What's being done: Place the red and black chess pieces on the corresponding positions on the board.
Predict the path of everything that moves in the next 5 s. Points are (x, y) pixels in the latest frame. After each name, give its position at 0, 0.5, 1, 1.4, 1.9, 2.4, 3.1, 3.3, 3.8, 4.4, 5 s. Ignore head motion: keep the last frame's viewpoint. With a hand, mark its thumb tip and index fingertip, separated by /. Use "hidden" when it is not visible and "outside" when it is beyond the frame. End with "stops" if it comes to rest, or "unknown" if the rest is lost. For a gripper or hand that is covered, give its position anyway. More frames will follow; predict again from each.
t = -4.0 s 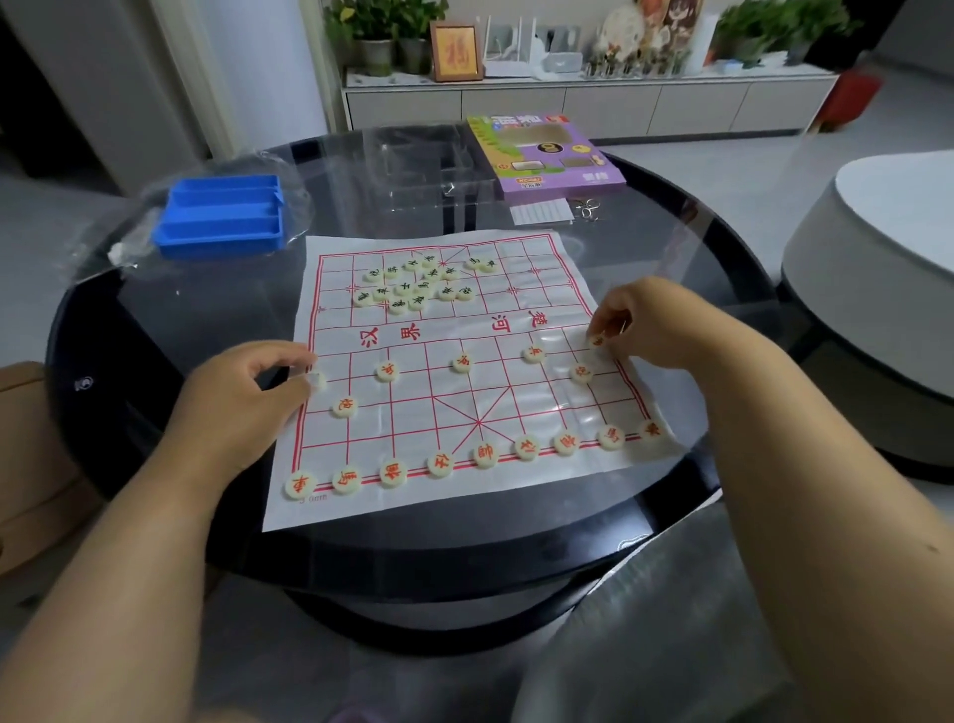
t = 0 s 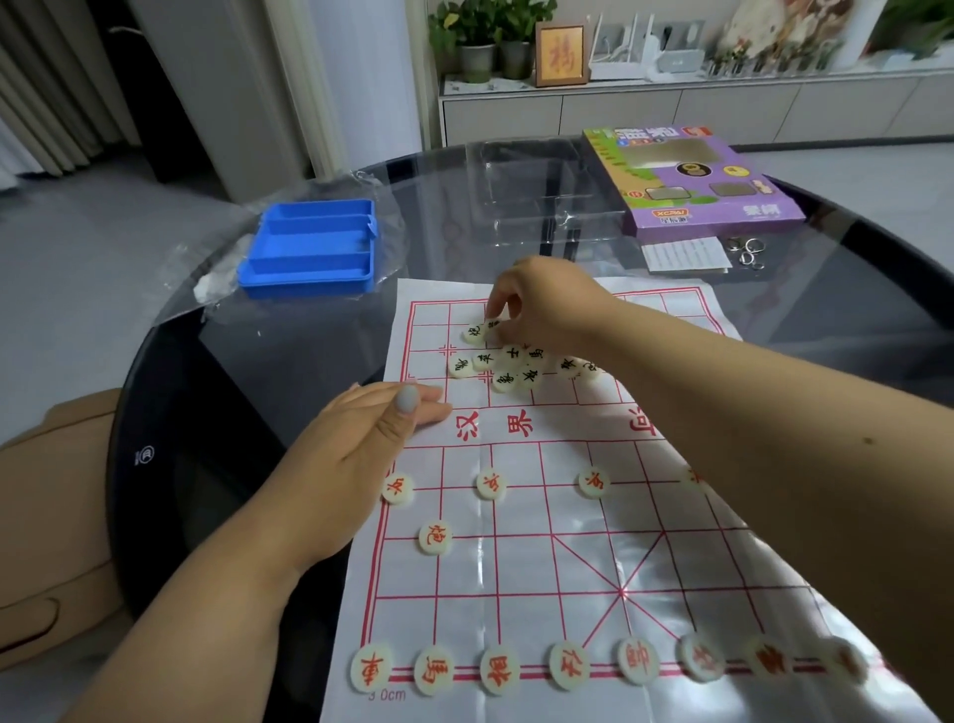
black general chess piece: (493, 326) (562, 287) (561, 296) hidden hidden hidden (553, 297) stops
black advisor chess piece: (521, 321) (521, 321) (521, 321) (520, 318) (522, 295) stops
black advisor chess piece: (508, 355) (508, 355) (508, 355) (508, 355) (508, 355) (508, 355) (594, 280) (602, 290) (587, 295) (588, 297) hidden
right hand: (483, 331)/(485, 310) (568, 291)/(555, 283) (570, 283)/(558, 267) (513, 319)/(517, 306) (519, 294)/(519, 289) (508, 337)/(507, 320) (585, 279)/(593, 282) (599, 289)/(600, 287) (579, 297)/(581, 282) (609, 320)/(599, 307) (519, 377)/(515, 345)

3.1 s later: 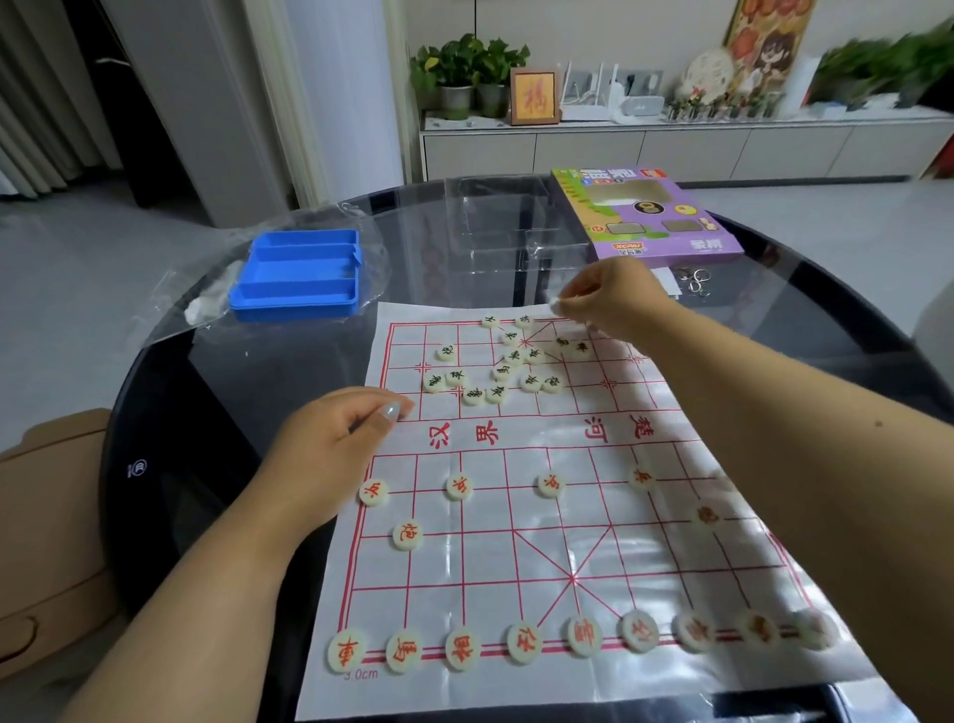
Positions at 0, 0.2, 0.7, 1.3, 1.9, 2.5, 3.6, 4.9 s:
black elephant chess piece: (474, 397) (474, 397) (474, 397) (474, 397) (474, 397) (552, 315) (578, 316) (578, 316)
black elephant chess piece: (435, 382) (435, 382) (435, 382) (435, 382) (435, 382) (435, 382) (435, 382) (457, 300)
right hand: (551, 304)/(559, 307) (565, 313)/(566, 311) (547, 320)/(549, 307) (573, 341)/(564, 330) (492, 392)/(488, 363) (535, 319)/(547, 318) (457, 375)/(451, 352) (450, 296)/(482, 289)

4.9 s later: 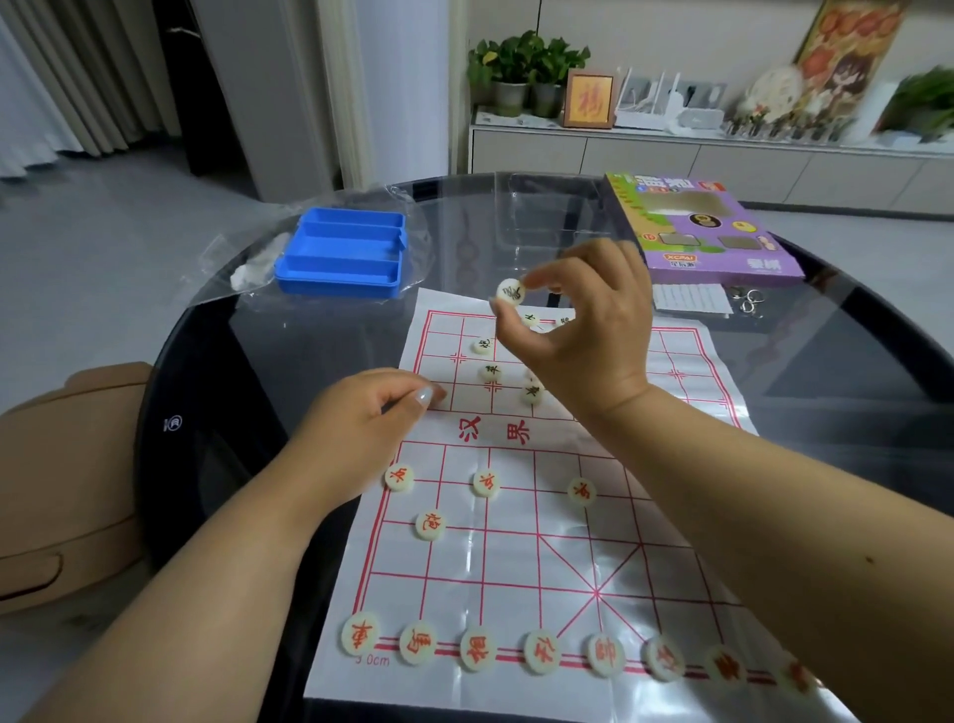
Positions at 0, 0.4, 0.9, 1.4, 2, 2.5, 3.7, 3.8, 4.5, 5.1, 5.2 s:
black elephant chess piece: (510, 292) (537, 270) (507, 310) (500, 315) stops
black horse chess piece: (539, 372) (539, 372) (539, 372) (539, 372) (539, 372) (538, 370) (461, 314) stops
black horse chess piece: (602, 352) (602, 352) (602, 352) (602, 352) (602, 352) (602, 352) (602, 352) (602, 352) (599, 351) (660, 327) (659, 326)
right hand: (500, 288)/(531, 285) (525, 265)/(542, 258) (498, 300)/(503, 293) (490, 302)/(498, 285) (583, 313)/(577, 302) (537, 368)/(526, 349) (564, 254)/(563, 247) (590, 270)/(588, 262) (592, 349)/(599, 341) (662, 326)/(661, 320) (658, 326)/(658, 321)

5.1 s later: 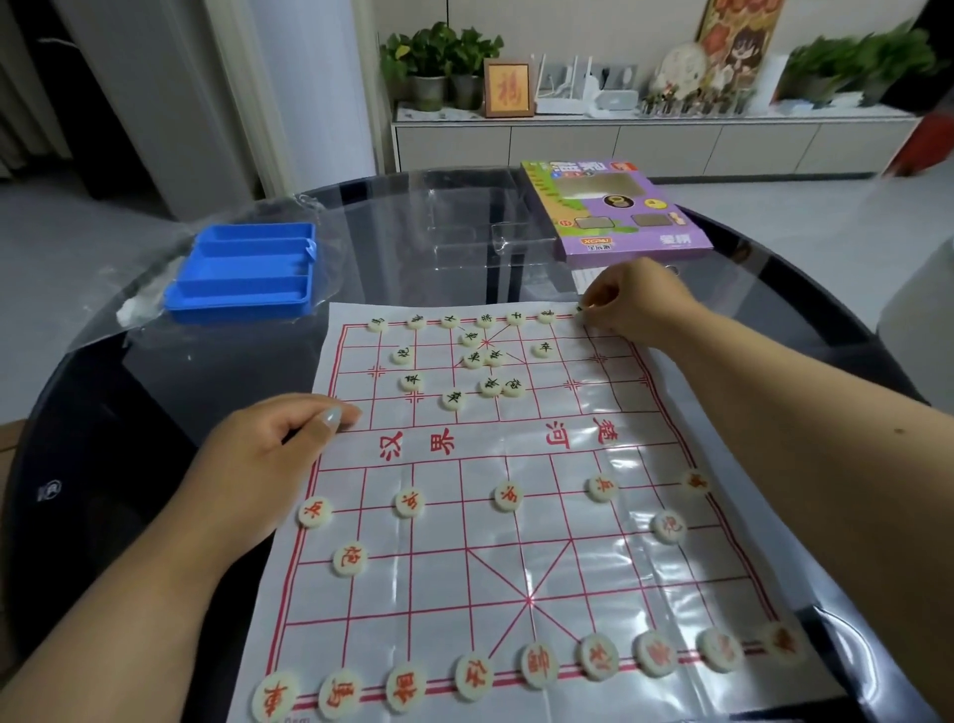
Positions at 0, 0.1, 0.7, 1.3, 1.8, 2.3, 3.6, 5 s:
black chariot chess piece: (495, 356) (495, 356) (493, 350) (466, 340) (438, 334) (348, 317) (338, 324) (338, 324)
right hand: (583, 311)/(583, 306) (580, 312)/(580, 307) (484, 344)/(486, 330) (459, 346)/(460, 323) (432, 342)/(434, 318) (340, 316)/(348, 306) (486, 311)/(483, 301) (453, 339)/(470, 328)

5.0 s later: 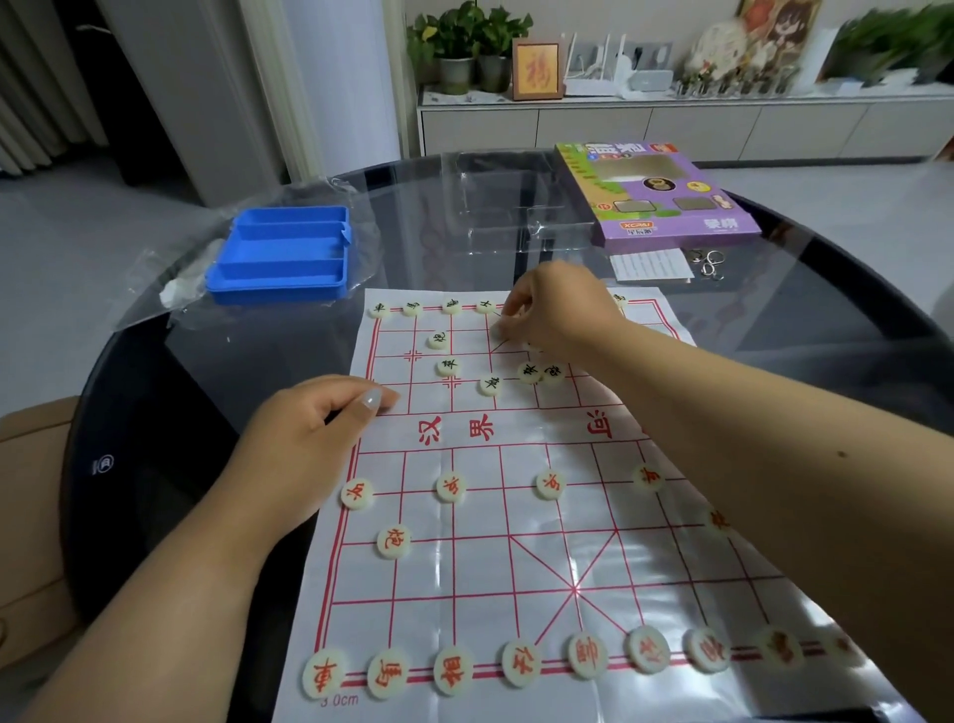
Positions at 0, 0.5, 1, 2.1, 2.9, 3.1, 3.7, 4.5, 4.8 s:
black chariot chess piece: (505, 325) (617, 246) (656, 296) hidden hidden hidden hidden hidden hidden
black soldier chess piece: (580, 332) (580, 332) (580, 332) (580, 332) (580, 332) (580, 332) (572, 324) (592, 355) (593, 356)
left hand: (375, 390)/(399, 395) (373, 390)/(399, 394) (373, 391)/(398, 394) (373, 383)/(401, 384) (388, 381)/(404, 364) (392, 376)/(402, 363) (366, 366)/(403, 376) (356, 360)/(399, 376) (354, 362)/(397, 377)
right hand: (490, 324)/(506, 313) (608, 242)/(616, 239) (650, 295)/(650, 291) (629, 297)/(610, 285) (647, 295)/(603, 279) (618, 302)/(586, 288) (571, 318)/(565, 309) (576, 348)/(561, 327) (541, 360)/(531, 341)

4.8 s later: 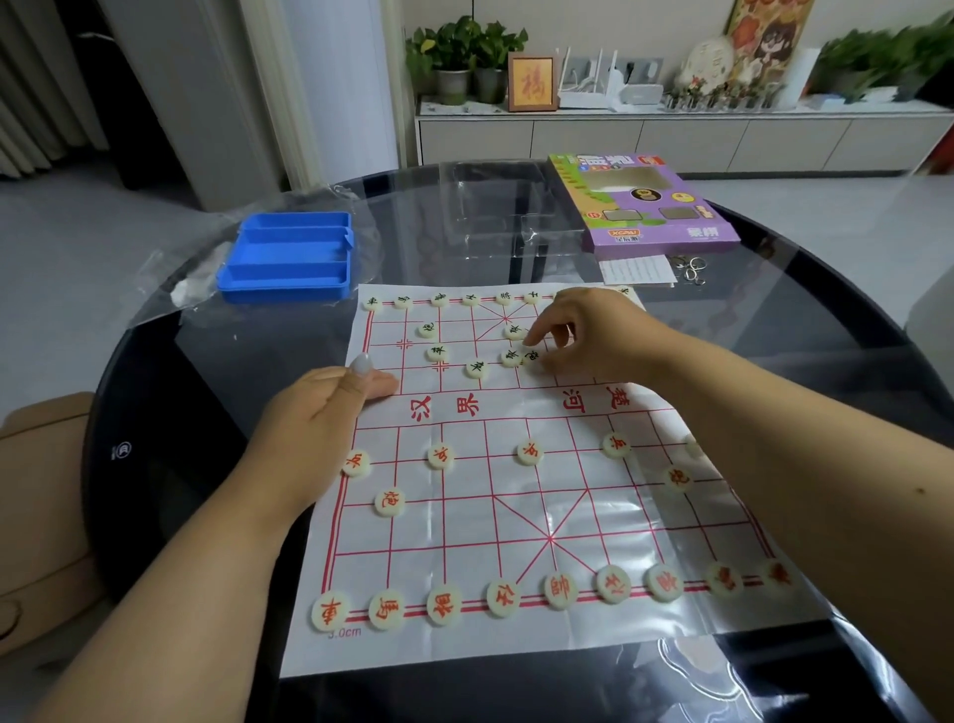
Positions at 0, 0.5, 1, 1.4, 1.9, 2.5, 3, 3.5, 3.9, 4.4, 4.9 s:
black cannon chess piece: (532, 358) (590, 312) (609, 329) stops
black soldier chess piece: (513, 331) (513, 331) (513, 331) (513, 331) (479, 329) (455, 337) (436, 344) stops
black cannon chess piece: (426, 331) (426, 331) (426, 331) (426, 331) (426, 331) (426, 331) (427, 331) (401, 336) stops
left hand: (360, 355)/(398, 371) (361, 353)/(399, 369) (362, 356)/(398, 373) (362, 354)/(399, 371) (361, 352)/(398, 371) (348, 346)/(389, 370) (339, 344)/(383, 370) (330, 336)/(380, 369) (319, 334)/(372, 369) (314, 329)/(356, 370) (315, 331)/(357, 370)
right hand: (533, 357)/(523, 339) (592, 314)/(587, 307) (611, 334)/(604, 324) (538, 324)/(529, 304) (475, 337)/(472, 319) (431, 366)/(426, 348) (419, 328)/(431, 312) (393, 331)/(399, 322) (428, 295)/(428, 297) (417, 342)/(429, 332) (417, 344)/(452, 329)

